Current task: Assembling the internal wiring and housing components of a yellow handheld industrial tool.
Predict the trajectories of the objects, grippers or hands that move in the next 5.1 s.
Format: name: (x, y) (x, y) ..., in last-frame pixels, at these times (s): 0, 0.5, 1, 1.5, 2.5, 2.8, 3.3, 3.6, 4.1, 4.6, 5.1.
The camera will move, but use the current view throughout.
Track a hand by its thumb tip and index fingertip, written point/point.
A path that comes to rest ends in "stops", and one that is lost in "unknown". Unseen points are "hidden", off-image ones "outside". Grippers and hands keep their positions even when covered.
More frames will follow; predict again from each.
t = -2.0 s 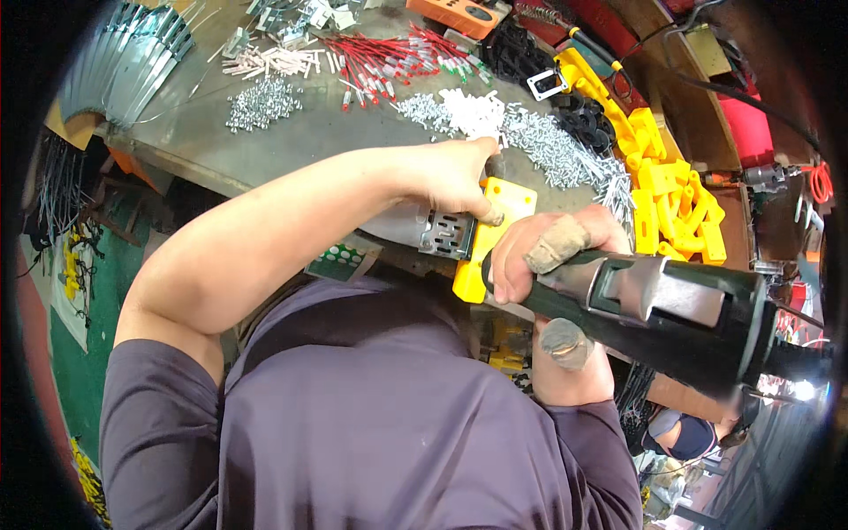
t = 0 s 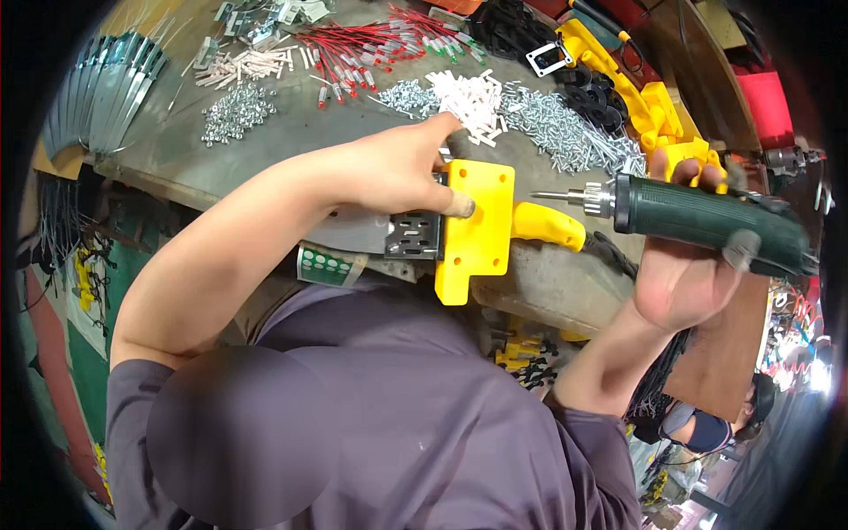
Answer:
yellow pipe welding tool with metal plate and cord: (474, 223) (476, 221) (464, 223) (464, 223) (463, 224) (460, 225) stops
dark green electric screwdriver: (689, 219) (614, 210) (609, 215) (609, 217) (612, 218) (610, 219) (611, 218) (614, 217) (618, 250) (593, 277) (604, 277)
left hand: (462, 213)/(460, 138) (457, 210)/(451, 135) (264, 100)/(267, 72) (376, 178)/(386, 142) (380, 197)/(410, 173) (381, 197)/(408, 168) (388, 202)/(393, 184) (387, 202)/(395, 184) (390, 190)/(394, 173) (401, 199)/(405, 174) (320, 98)/(312, 71)
right hand: (752, 245)/(729, 177) (657, 202)/(642, 198) (656, 213)/(639, 192) (655, 212)/(639, 200) (656, 218)/(641, 202) (657, 220)/(641, 201) (656, 218)/(643, 203) (658, 218)/(644, 203) (667, 247)/(649, 233) (647, 267)/(627, 258) (649, 271)/(627, 258)

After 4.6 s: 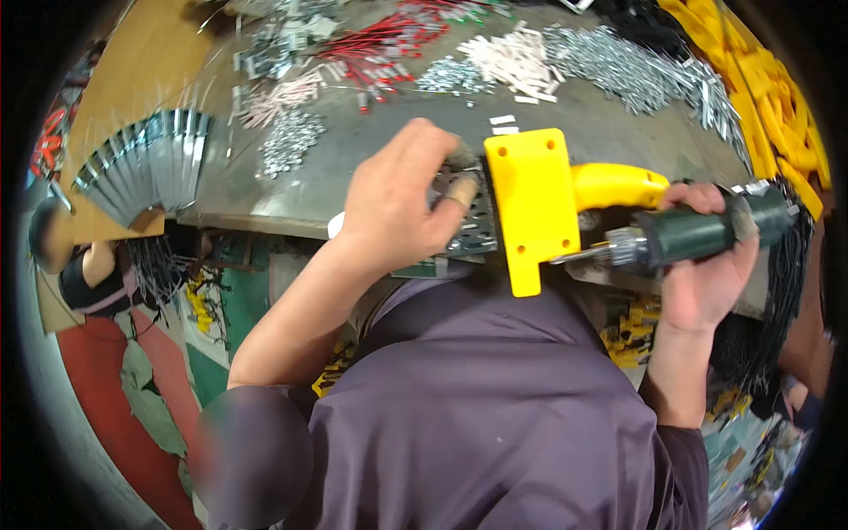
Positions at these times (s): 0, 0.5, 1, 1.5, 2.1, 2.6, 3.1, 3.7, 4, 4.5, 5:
yellow pipe welding tool with metal plate and cord: (530, 199) (524, 200) (524, 200) (523, 201) (520, 200) (526, 198) (505, 196) (500, 164) (436, 106) (424, 82) (432, 82)
dark green electric screwdriver: (692, 233) (704, 231) (700, 227) (700, 230) (704, 229) (703, 234) (760, 206) hidden hidden hidden hidden
left hand: (464, 183)/(458, 157) (354, 108)/(336, 87) (402, 188)/(392, 157) (453, 248)/(469, 234) (449, 253)/(449, 241) (461, 254)/(454, 245) (432, 261)/(422, 189) (395, 252)/(383, 213) (353, 215)/(316, 162) (369, 218)/(325, 166) (365, 214)/(330, 159)
right hand: (747, 215)/(725, 205) (750, 220)/(726, 205) (750, 219)/(728, 206) (752, 228)/(728, 205) (752, 224)/(728, 205) (752, 230)/(731, 210) (760, 231)/(778, 222) unknown

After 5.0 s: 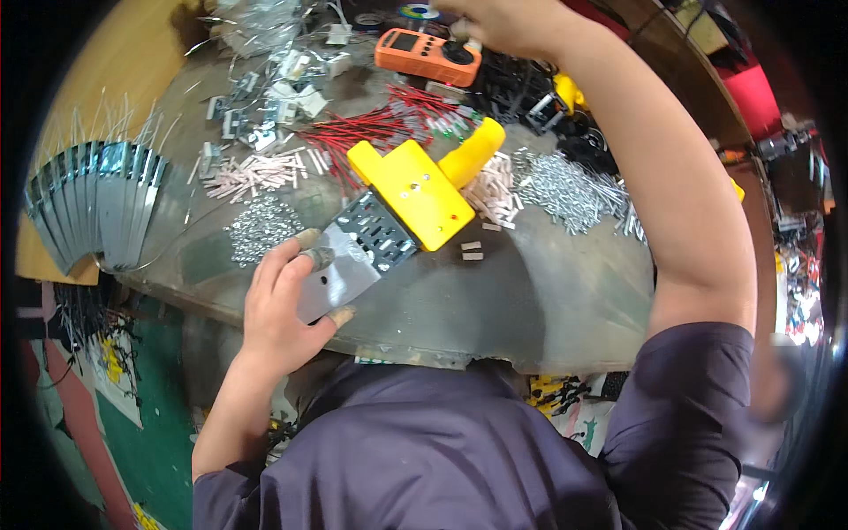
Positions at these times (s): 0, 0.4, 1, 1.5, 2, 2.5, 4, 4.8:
round black dial knob: hidden (588, 134) (468, 286) (475, 245) (456, 179) (418, 188) (419, 196) (420, 188)
left hand: (335, 313)/(314, 260) (330, 308)/(313, 253) (439, 297)/(427, 238) (420, 316)/(390, 245) (366, 298)/(362, 252) (365, 298)/(363, 251) (363, 293)/(357, 249) (366, 298)/(361, 256)
right hand: (465, 25)/(464, 13) (582, 161)/(582, 150) (506, 330)/(498, 313) (493, 266)/(490, 220) (467, 196)/(460, 154) (446, 196)/(413, 174) (438, 190)/(410, 180) (405, 212)/(461, 185)

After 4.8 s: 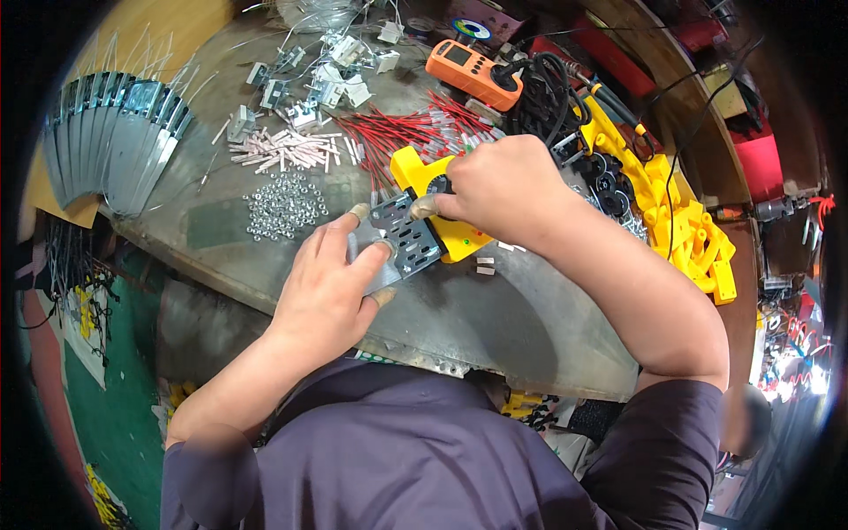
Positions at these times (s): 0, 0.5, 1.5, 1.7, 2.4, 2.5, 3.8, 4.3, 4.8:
yellow pipe welding tool with metal plate and cord: (440, 219) (445, 205) (501, 330) (497, 325) (497, 325) (497, 325) (497, 325) (497, 325) (486, 322)
round black dial knob: (444, 195) (447, 193) hidden hidden (504, 316) (504, 316) (504, 316) (504, 316) (493, 313)
sheet of green dot stickers: hidden hidden hidden hidden (384, 360) (384, 360) (376, 373) (353, 356) (390, 369)
left hand: (374, 293)/(379, 251) (371, 293)/(380, 248) (559, 318)/(582, 281) (568, 312)/(586, 277) (327, 363)/(320, 328) (348, 384)/(318, 325) (364, 358)/(383, 361) (341, 356)/(317, 364) (397, 345)/(425, 290)
right hand: (429, 216)/(483, 200) (537, 75)/(548, 45) (632, 308)/(634, 299) (634, 305)/(634, 295) (571, 366)/(587, 350) (445, 410)/(444, 398) (432, 388)/(435, 378) (540, 305)/(542, 266) (523, 291)/(528, 254)

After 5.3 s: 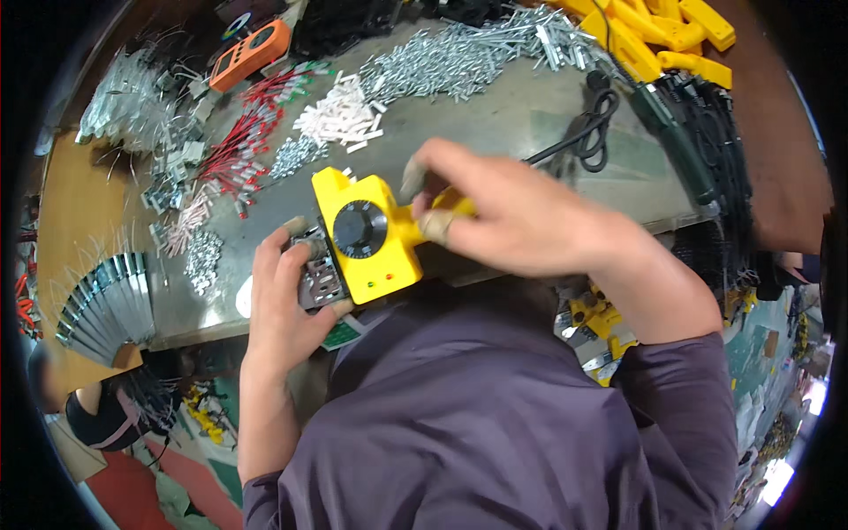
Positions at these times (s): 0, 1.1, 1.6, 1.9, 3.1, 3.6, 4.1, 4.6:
yellow pipe welding tool with metal plate and cord: (366, 238) (260, 429) (299, 466) (310, 482) (308, 496) hidden hidden hidden
left hand: (341, 304)/(312, 250) (259, 431)/(250, 413) (299, 476)/(297, 472) (329, 500)/(325, 500) outside (316, 490)/(320, 490) (179, 392)/(160, 403) (91, 351)/(83, 360)
right hand: (448, 224)/(428, 183) (220, 396)/(193, 402) (240, 255)/(202, 252) (280, 216)/(242, 196) (339, 129)/(311, 111) (348, 150)/(318, 124) (376, 197)/(337, 167) (411, 92)/(407, 70)

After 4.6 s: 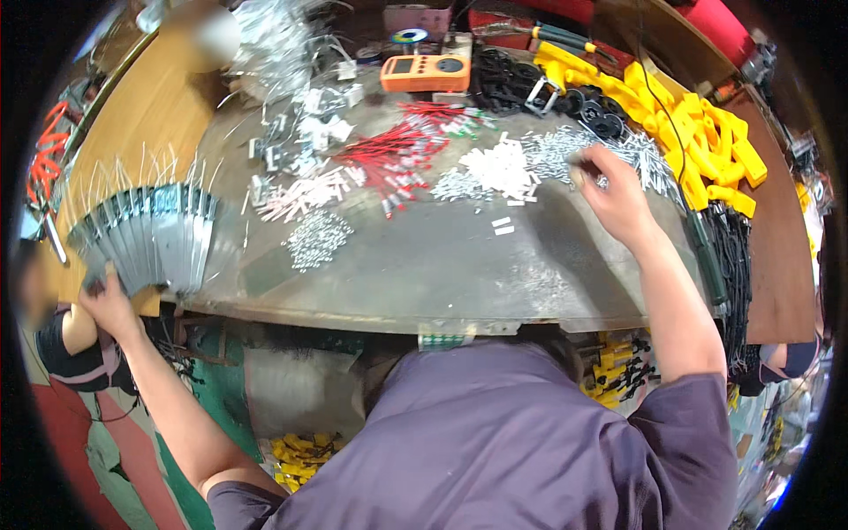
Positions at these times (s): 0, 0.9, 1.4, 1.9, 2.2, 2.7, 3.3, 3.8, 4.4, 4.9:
metal heating plate with two wires: (99, 252) (447, 259) (498, 279) (489, 280) (485, 284) hidden hidden (585, 272) stops
black rectangular spacer frame: (542, 94) (585, 212) (544, 275) (537, 274) (535, 279) hidden hidden (600, 263) (600, 263) hidden
yellow housing half with dial hole: hidden hidden (595, 76) (595, 76) (584, 67) (618, 279) (670, 233) (548, 167) (602, 232) (566, 248)
yellow housing half with four screw holes: hidden hidden (587, 66) (587, 66) (576, 60) (623, 252) (662, 205) (694, 207) hidden hidden
left hand: (107, 264)/(91, 267) (427, 308)/(403, 237) (487, 323)/(499, 246) (528, 317)/(521, 241) (527, 319)/(522, 242) (567, 336)/(526, 207) (575, 202)/(561, 161) (453, 174)/(443, 154) (525, 256)/(501, 218) (507, 270)/(503, 235)
right hand: (572, 181)/(572, 162) (588, 263)/(586, 204) (553, 309)/(552, 261) (546, 71)/(552, 80) (546, 74)/(550, 73) (679, 290)/(652, 279) (602, 311)/(604, 261) (669, 306)/(660, 286) (640, 172)/(651, 156) (645, 174)/(654, 158)

